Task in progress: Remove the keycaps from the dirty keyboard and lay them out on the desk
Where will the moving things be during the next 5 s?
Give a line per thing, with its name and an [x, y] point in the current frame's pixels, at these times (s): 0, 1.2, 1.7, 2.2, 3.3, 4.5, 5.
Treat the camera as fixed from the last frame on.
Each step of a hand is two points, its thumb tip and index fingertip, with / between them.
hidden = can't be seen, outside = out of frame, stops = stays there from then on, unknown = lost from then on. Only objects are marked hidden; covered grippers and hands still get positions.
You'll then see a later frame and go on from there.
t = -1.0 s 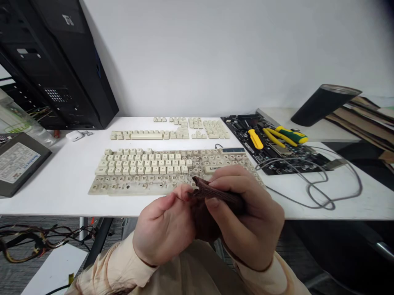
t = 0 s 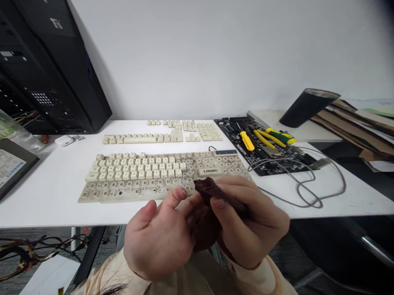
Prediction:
dark maroon cloth: [208, 209] hidden [67, 162] stops
right hand: [210, 194]/[210, 190] [224, 194]/[224, 164] [244, 179]/[238, 174] [232, 123]/[226, 145] [197, 156]/[191, 152] [189, 165]/[192, 172] [188, 169]/[190, 171]

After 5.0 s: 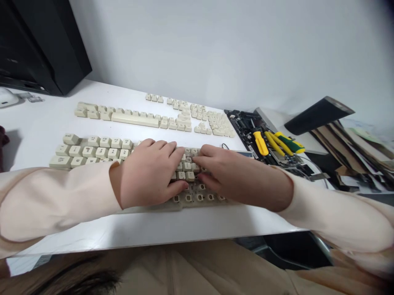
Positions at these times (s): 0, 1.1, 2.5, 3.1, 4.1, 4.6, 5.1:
cream keycap: [195, 166] [190, 175] [190, 176] [190, 177] [220, 170] [218, 172] [223, 167]
left hand: [188, 181]/[181, 155] [187, 178]/[180, 156] [188, 179]/[180, 157] [187, 179]/[182, 154] [204, 174]/[209, 156] [194, 163]/[198, 147] [194, 160]/[193, 148]
right hand: [200, 171]/[201, 174] [188, 152]/[194, 166] [188, 151]/[195, 166] [192, 155]/[202, 172] [210, 137]/[208, 164] [206, 140]/[196, 160] [211, 139]/[203, 157]

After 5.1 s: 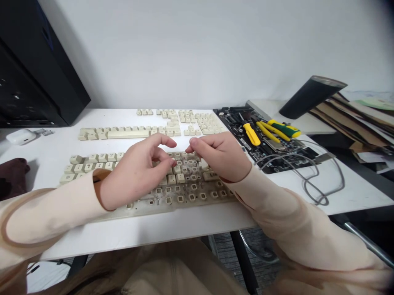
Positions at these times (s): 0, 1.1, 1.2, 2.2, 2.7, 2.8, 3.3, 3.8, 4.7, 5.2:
cream keycap: [204, 163] [213, 159] [213, 159] [174, 145] [155, 111] [156, 112] [157, 112] [157, 111] [166, 114] [168, 114]
left hand: [175, 161]/[175, 151] [167, 184]/[171, 191] [170, 184]/[171, 191] [174, 147]/[177, 143] [153, 113]/[152, 113] [156, 112]/[155, 112] [156, 114]/[155, 114] [155, 112]/[155, 112] [163, 118]/[163, 122] [164, 116]/[165, 122]
right hand: [188, 140]/[187, 157] [194, 129]/[193, 150] [194, 129]/[193, 150] [204, 133]/[199, 132] [218, 144]/[214, 142] [218, 146]/[214, 145] [216, 156]/[212, 158] [216, 156]/[210, 158] [216, 155]/[209, 158] [217, 152]/[209, 156]

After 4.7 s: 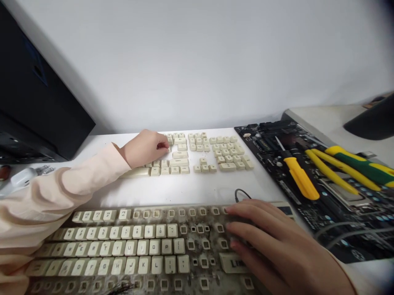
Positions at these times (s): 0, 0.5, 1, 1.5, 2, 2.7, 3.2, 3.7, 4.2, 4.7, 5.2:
left hand: [165, 150]/[167, 152] [167, 148]/[169, 153] [169, 147]/[171, 150] [154, 147]/[161, 144] [170, 228]/[176, 218] [172, 257]/[177, 214] [174, 259]/[179, 215] [174, 273]/[178, 212] [173, 277]/[181, 218] [184, 282]/[198, 261] [182, 291]/[205, 291]
right hand: [241, 235]/[228, 235] [242, 233]/[227, 234] [241, 233]/[227, 234] [237, 238]/[228, 236] [232, 230]/[227, 229] [218, 218]/[200, 206] [205, 225]/[186, 210] [201, 237]/[187, 222] [201, 238]/[189, 222] [208, 235]/[194, 221] [209, 232]/[195, 222]

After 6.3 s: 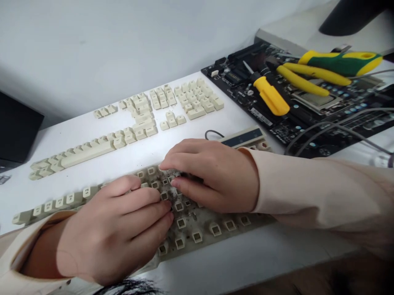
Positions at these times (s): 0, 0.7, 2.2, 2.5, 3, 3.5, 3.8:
left hand: [167, 224]/[171, 223] [165, 223]/[172, 222] [185, 205]/[169, 217] [159, 230]/[186, 224] [150, 204]/[165, 195] [161, 221]/[171, 207] [166, 226]/[168, 202]
right hand: [172, 178]/[161, 173] [174, 179]/[167, 178] [176, 175]/[164, 175] [177, 173]/[160, 169] [174, 175]/[160, 170] [175, 178]/[159, 172] [175, 180]/[160, 174]

